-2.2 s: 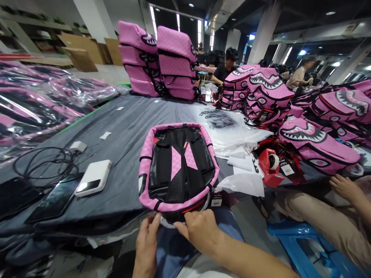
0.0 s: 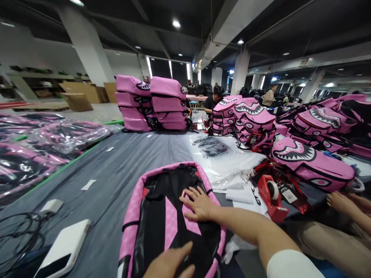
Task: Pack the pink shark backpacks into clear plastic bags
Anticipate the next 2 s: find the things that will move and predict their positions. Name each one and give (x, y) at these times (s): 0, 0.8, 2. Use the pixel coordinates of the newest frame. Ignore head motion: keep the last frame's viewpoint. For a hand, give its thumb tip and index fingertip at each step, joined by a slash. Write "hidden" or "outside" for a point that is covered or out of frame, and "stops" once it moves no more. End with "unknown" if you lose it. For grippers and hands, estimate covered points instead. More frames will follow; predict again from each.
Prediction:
pink shark backpack: (173, 224) (174, 196) (174, 196)
clear plastic bag: hidden (222, 164) (168, 194)
right hand: (181, 217)/(177, 198) (212, 164)/(213, 165) (167, 236)/(164, 218)

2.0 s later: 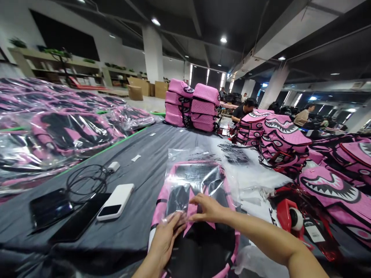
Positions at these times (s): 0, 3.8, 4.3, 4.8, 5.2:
pink shark backpack: (194, 220) hidden (189, 207) (188, 185) (188, 185)
clear plastic bag: (194, 185) hidden (188, 212) (185, 200) (185, 200)

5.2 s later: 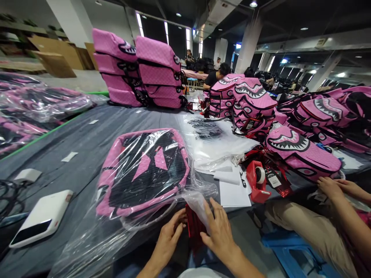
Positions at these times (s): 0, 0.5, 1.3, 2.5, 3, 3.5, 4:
pink shark backpack: (145, 171) (145, 171) (145, 171) (147, 171) (156, 167) (161, 165) (159, 164)
clear plastic bag: (139, 189) (139, 189) (139, 189) (160, 176) (153, 188) (155, 189) (157, 185)
left hand: (183, 222)/(187, 210) (195, 221)/(204, 217) (193, 231)/(205, 228) (203, 161)/(203, 155) (186, 189)/(197, 177) (176, 194)/(180, 190) (185, 189)/(187, 183)
right hand: (207, 231)/(202, 202) (212, 229)/(203, 218) (207, 247)/(199, 244) (214, 190)/(211, 183) (219, 205)/(225, 212) (219, 207)/(224, 213) (223, 203)/(225, 206)

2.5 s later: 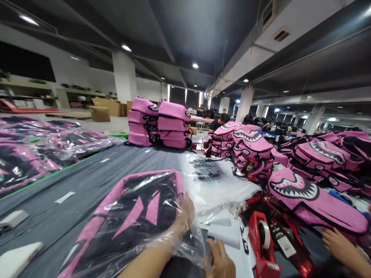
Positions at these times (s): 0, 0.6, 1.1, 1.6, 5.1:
pink shark backpack: (133, 220) (144, 215) (151, 211) (148, 210) (132, 230)
clear plastic bag: (145, 228) (132, 246) (134, 248) (137, 241) (131, 252)
left hand: (197, 208)/(198, 200) (171, 250)/(187, 231) (157, 258)/(164, 251) (170, 250)/(174, 240) outside
right hand: (207, 254)/(204, 243) outside outside outside (217, 247)/(215, 253)

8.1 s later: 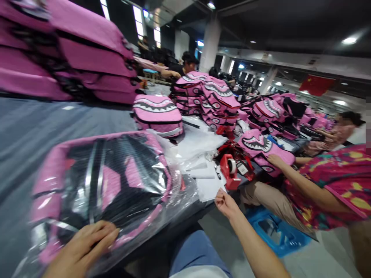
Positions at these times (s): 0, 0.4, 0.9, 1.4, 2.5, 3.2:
pink shark backpack: (104, 193) (104, 193) (104, 193) (115, 184) (119, 182) (119, 182)
clear plastic bag: (110, 201) (107, 205) (110, 200) (119, 194) (125, 190) (112, 192)
left hand: (118, 231)/(118, 237) (122, 223)/(115, 243) (123, 223)/(117, 243) (85, 261)/(81, 261) (73, 252)/(73, 261) (70, 254)/(74, 261)
right hand: (218, 184)/(222, 192) (151, 215)/(154, 216) (155, 194)/(154, 191) (150, 225)/(153, 210) unknown

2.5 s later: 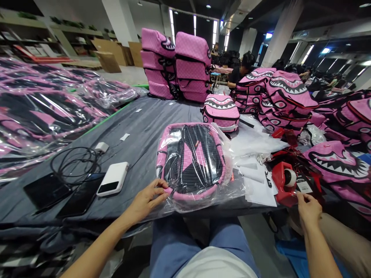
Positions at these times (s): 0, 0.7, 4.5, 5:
pink shark backpack: (221, 113) (221, 113) (216, 102) (207, 133)

